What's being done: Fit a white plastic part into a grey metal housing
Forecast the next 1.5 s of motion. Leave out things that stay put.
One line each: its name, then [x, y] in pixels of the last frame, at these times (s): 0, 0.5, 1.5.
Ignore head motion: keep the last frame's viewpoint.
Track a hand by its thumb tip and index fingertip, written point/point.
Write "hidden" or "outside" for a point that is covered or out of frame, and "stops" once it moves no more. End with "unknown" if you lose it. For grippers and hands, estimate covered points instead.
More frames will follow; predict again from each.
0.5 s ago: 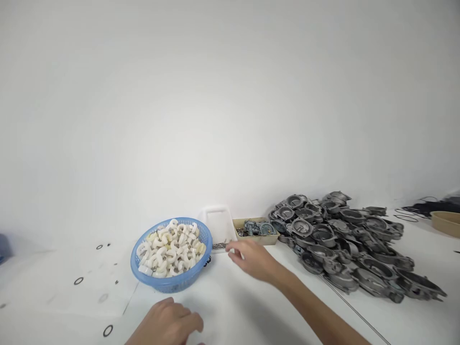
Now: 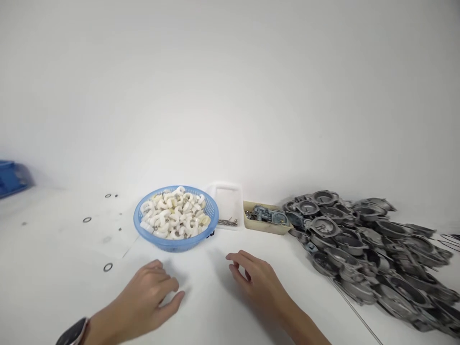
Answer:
left hand: [177, 288]/[168, 301] [175, 282]/[165, 292] [172, 284]/[163, 297]
right hand: [234, 263]/[226, 262] [224, 267]/[218, 261] [206, 235]/[206, 242]

